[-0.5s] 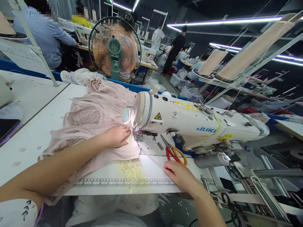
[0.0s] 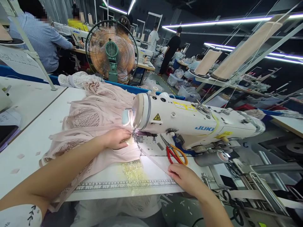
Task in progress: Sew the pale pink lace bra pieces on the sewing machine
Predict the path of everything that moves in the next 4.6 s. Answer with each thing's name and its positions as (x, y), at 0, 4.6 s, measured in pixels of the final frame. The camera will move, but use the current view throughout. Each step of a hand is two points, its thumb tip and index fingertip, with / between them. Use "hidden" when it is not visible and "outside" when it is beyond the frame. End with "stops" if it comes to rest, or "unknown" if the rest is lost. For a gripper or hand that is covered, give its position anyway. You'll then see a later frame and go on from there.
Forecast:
pale pink lace bra piece: (89, 153) (140, 160)
left hand: (127, 145)/(131, 138) (119, 211)/(123, 205)
right hand: (170, 172)/(172, 178) (141, 177)/(146, 187)

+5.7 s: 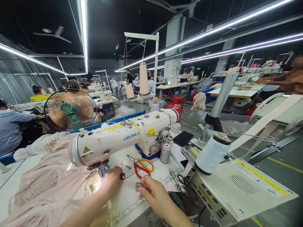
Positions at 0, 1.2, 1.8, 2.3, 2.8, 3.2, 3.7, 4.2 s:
empty metal bobbin: (139, 185) (127, 121) (135, 116) (135, 114) (133, 121) hidden hidden hidden
left hand: (119, 180)/(123, 176) (119, 134)/(122, 129) (130, 124)/(128, 122) (129, 119)/(132, 110) (121, 126)/(125, 127) stops
right hand: (137, 188)/(139, 189) (128, 117)/(126, 117) (137, 112)/(138, 110) (133, 112)/(137, 110) (134, 122)/(137, 124) (129, 120)/(131, 119) (133, 119)/(133, 121) (129, 119)/(129, 120)

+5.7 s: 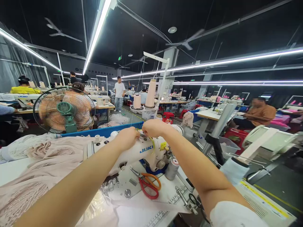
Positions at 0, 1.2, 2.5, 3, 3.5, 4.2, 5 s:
red and orange scissors: (147, 183) (145, 182) (163, 210) (140, 180) (146, 180) stops
metal bobbin case: (128, 193) (128, 193) (128, 193) (128, 193) (128, 193) (131, 193) outside
left hand: (134, 137)/(137, 140) (135, 132)/(136, 134) (135, 127)/(135, 130) (124, 225)/outside outside (129, 195)/(128, 191) outside
right hand: (147, 134)/(145, 134) (153, 180)/(149, 177) (154, 220)/(157, 209) (144, 180)/(143, 179) outside outside outside

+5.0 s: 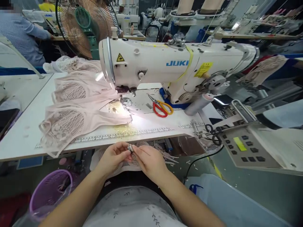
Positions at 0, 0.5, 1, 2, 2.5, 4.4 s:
metal bobbin case: (130, 148) (124, 155) (125, 161) (124, 159) hidden hidden
thread-wound bobbin: (131, 149) (126, 157) (125, 161) hidden hidden hidden
left hand: (132, 152)/(131, 149) (126, 159)/(128, 153) (125, 156)/(124, 159) unknown
right hand: (137, 152)/(129, 146) (130, 164)/(122, 160) (132, 167)/(127, 169) (128, 163)/(126, 164) (136, 162)/(134, 169) (138, 162)/(135, 167)

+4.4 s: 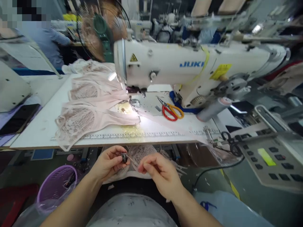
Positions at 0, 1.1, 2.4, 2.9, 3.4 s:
right hand: (145, 162)/(142, 167) (115, 116)/(114, 119) (115, 96)/(120, 104) (115, 104)/(118, 104) (119, 105)/(116, 105)

